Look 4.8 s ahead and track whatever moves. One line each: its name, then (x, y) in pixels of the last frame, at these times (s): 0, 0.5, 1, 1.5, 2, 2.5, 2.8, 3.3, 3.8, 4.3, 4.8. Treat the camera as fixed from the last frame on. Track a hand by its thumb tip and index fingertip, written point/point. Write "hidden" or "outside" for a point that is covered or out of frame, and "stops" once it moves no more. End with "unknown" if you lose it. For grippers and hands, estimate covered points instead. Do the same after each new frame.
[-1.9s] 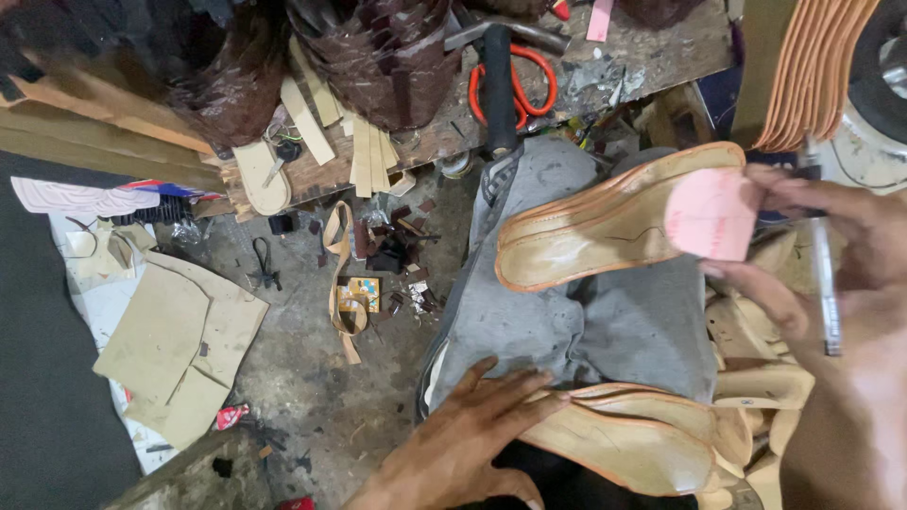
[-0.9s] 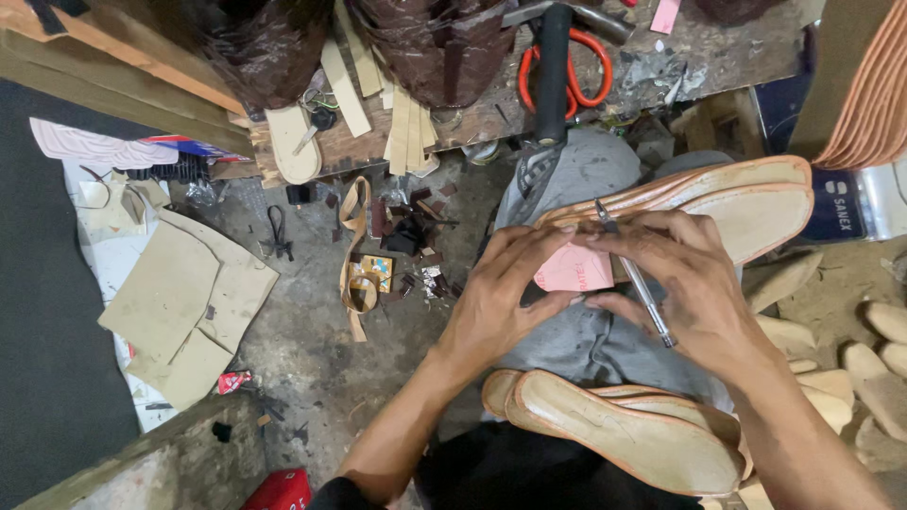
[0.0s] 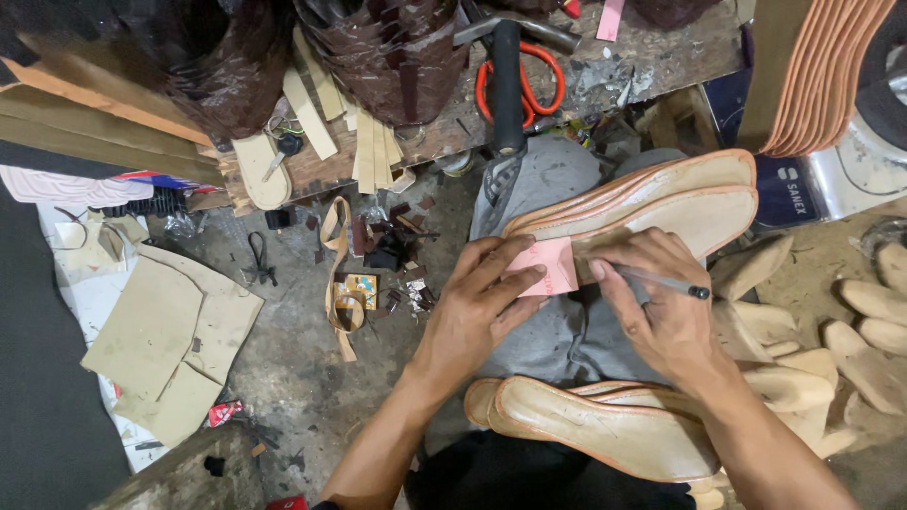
pink heel template: (546, 266) (539, 259) (541, 251) (559, 245) (549, 255) (551, 254) (550, 253) (555, 251) (700, 224) (766, 232) (554, 251)
clear pen with black grip: (652, 278) (623, 276) (696, 392) (621, 253) (600, 258) (672, 245) (657, 256) (683, 269) (771, 273) (858, 293) (618, 255)
tan orange-edged insole: (645, 234) (642, 231) (618, 437) (628, 416) (628, 416) (628, 416) (628, 416) (628, 416) (628, 416) hidden hidden
tan orange-edged insole: hidden hidden (634, 211) (643, 197) (647, 205) (648, 208) (647, 206) (645, 202) (636, 206) (623, 417) (623, 410)
left hand: (537, 310)/(540, 273) (535, 299)/(532, 255) (538, 298)/(519, 231) (552, 309)/(513, 205) (550, 299)/(528, 217) (546, 295)/(542, 253) (546, 295)/(543, 253) (553, 296)/(544, 248) (577, 271)/(571, 186) (562, 455)/(575, 334) (561, 295)/(531, 215)
right hand: (596, 272)/(598, 260) (594, 296)/(596, 237) (653, 391)/(636, 342) (593, 284)/(588, 212) (583, 286)/(571, 221) (621, 246)/(614, 227) (607, 254)/(602, 237) (623, 267)/(617, 229) (690, 270)/(758, 210) (749, 281)/(813, 217) (581, 280)/(557, 219)

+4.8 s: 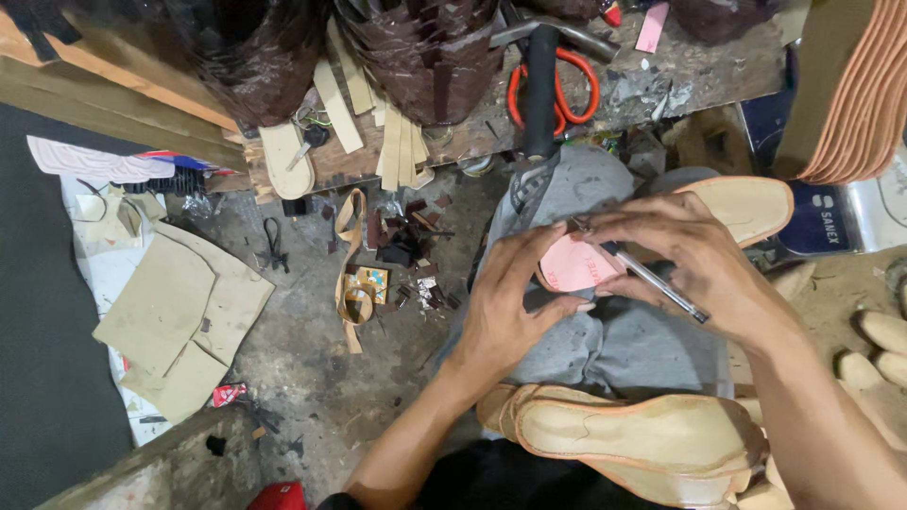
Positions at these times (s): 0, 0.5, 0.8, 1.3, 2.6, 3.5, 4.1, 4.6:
pink heel template: (578, 264) (574, 267) (579, 266) (576, 264) (593, 256) (874, 266) (604, 299) (585, 270)
clear pen with black grip: (645, 273) (689, 269) (702, 266) (673, 282) (677, 288) outside (682, 343) (654, 280)
tan orange-edged insole: (677, 224) (678, 229) (676, 228) (670, 230) (684, 263) (677, 347) (635, 469) (635, 469)
left hand: (582, 308)/(558, 226) (569, 304)/(562, 256) (573, 303)/(567, 270) (572, 299)/(565, 266) (585, 311)/(590, 221) (579, 405)/(594, 302) (580, 312)/(580, 259) (583, 314)/(563, 228)
right hand: (604, 295)/(585, 232) (629, 268)/(628, 229) (640, 265)/(645, 245) (629, 281)/(628, 264) (638, 271)/(625, 243) (887, 290)/outside (630, 342)/(640, 297) (617, 303)/(599, 252)

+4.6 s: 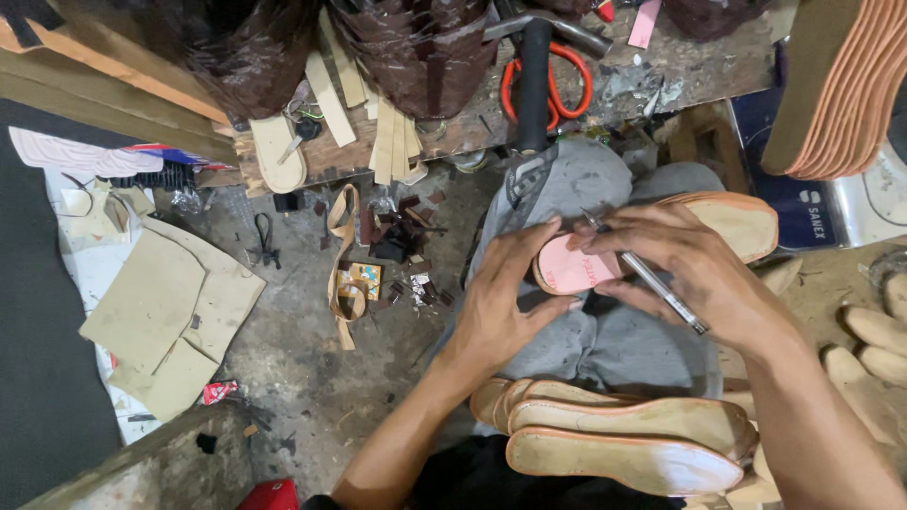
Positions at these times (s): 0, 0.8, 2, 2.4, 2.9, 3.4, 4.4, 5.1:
pink heel template: (577, 264) (575, 269) (699, 253) (808, 260) (854, 242) (568, 261) (561, 269) (563, 262)
clear pen with black grip: (645, 273) (700, 278) (772, 294) (897, 312) outside (626, 261) (688, 273) (661, 275)
tan orange-edged insole: (666, 235) (673, 236) (636, 242) (662, 245) (661, 444) (621, 452) stops
tan orange-edged insole: hidden hidden hidden hidden (641, 238) (656, 242) (656, 252) (657, 244)
left hand: (574, 308)/(555, 221) (569, 308)/(567, 267) (594, 298)/(589, 211) (580, 293)/(585, 227) (559, 484)/(590, 419) (563, 302)/(540, 232) (555, 308)/(555, 273) (558, 301)/(554, 259)
right hand: (608, 297)/(590, 245) (635, 263)/(630, 245) (686, 296)/(732, 237) (778, 296)/(874, 250) (807, 282)/(895, 213) (587, 297)/(570, 226) (628, 266)/(623, 252) (614, 276)/(607, 249)

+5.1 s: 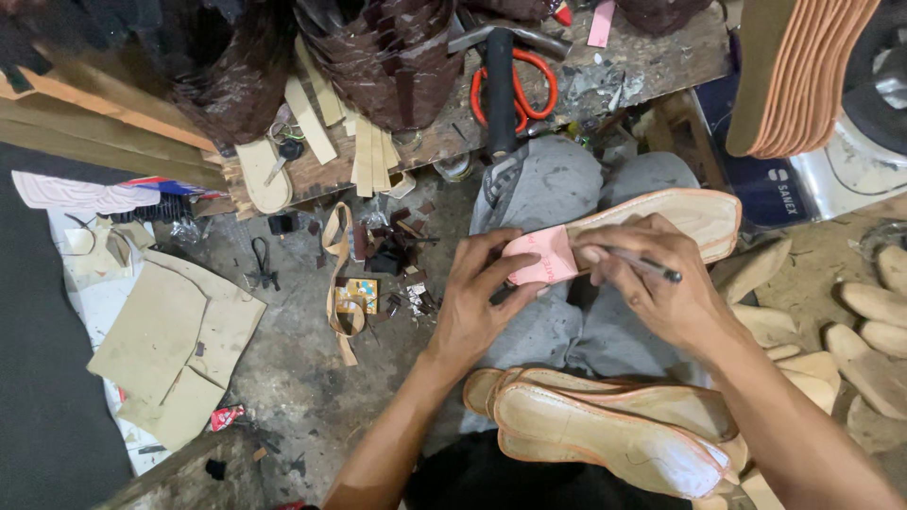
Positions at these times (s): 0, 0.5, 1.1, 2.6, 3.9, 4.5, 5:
pink heel template: (541, 256) (622, 200) (630, 241) (547, 262) outside (559, 255) (554, 258)
clear pen with black grip: (635, 261) (674, 245) (692, 256) (627, 250) hidden (613, 259) (667, 246)
tan orange-edged insole: (631, 232) (601, 242) (627, 445) (626, 441) hidden hidden hidden
tan orange-edged insole: hidden hidden (597, 255) (635, 238) (698, 425) (630, 475) (630, 475)
left hand: (540, 295)/(532, 254) (543, 286)/(525, 213) (534, 406)/(534, 325) (544, 300)/(540, 266) (543, 466)/(562, 400) (559, 296)/(539, 226) (550, 296)/(542, 254)
right hand: (590, 266)/(581, 240) (631, 248)/(659, 175) (659, 294)/(676, 216) (600, 254)/(591, 254) (848, 280)/outside (578, 285)/(568, 222) (600, 246)/(589, 219)

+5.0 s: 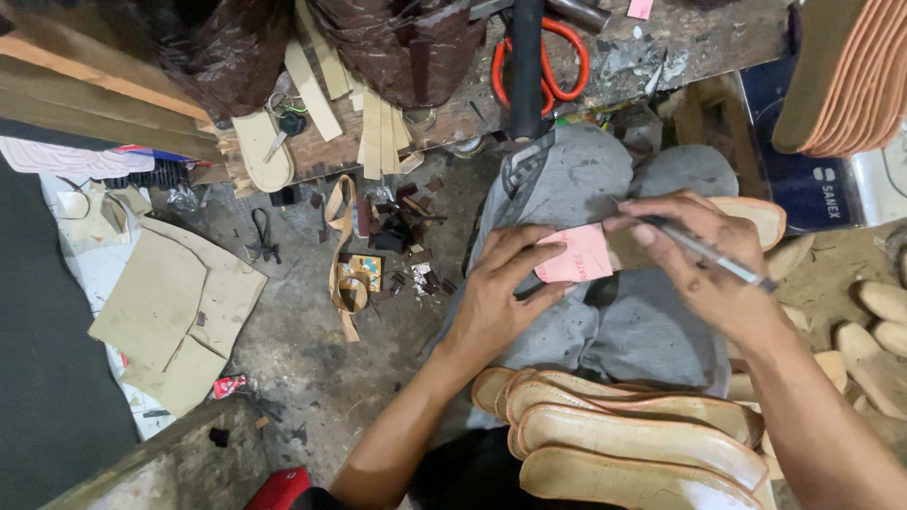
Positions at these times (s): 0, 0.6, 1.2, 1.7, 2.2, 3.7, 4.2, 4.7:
pink heel template: (574, 254) (572, 253) (594, 276) (596, 283) (832, 312) hidden hidden (566, 233)
clear pen with black grip: (701, 249) (678, 258) (648, 292) hidden hidden hidden hidden hidden
tan orange-edged insole: (666, 235) (671, 233) (657, 226) (680, 225) (706, 432) hidden hidden hidden
left hand: (566, 293)/(561, 249) (566, 291)/(563, 253) (590, 310)/(592, 248) (599, 239)/(627, 209) (550, 436)/(587, 388) (506, 400)/(422, 326) unknown
right hand: (626, 245)/(616, 214) (626, 260)/(629, 248) (632, 294)/(634, 238) (622, 295)/(619, 274) (851, 337)/outside (631, 288)/(620, 285) (567, 177)/(559, 185) (564, 174)/(556, 190)

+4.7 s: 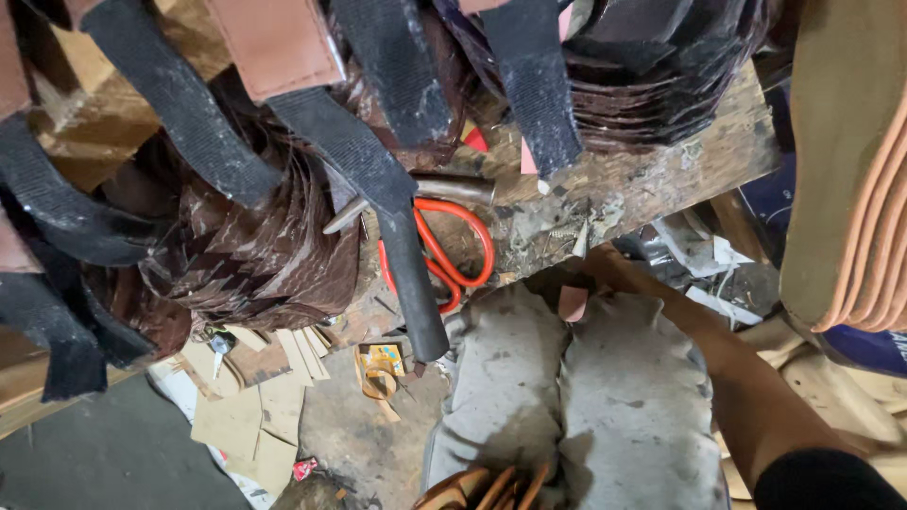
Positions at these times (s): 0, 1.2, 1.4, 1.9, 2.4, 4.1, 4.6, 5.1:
pink heel template: (572, 302) hidden hidden (877, 445) outside stops
loose bunch of tan insoles: hidden outside (487, 508) outside outside hidden hidden hidden
neat stack of orange-edged insoles: (850, 170) (850, 170) (850, 170) (850, 170) (850, 170) (850, 170) (850, 170) outside
right hand: (553, 235)/(553, 247) (532, 251)/(542, 248) (572, 283)/(581, 276) (886, 459)/outside outside unknown

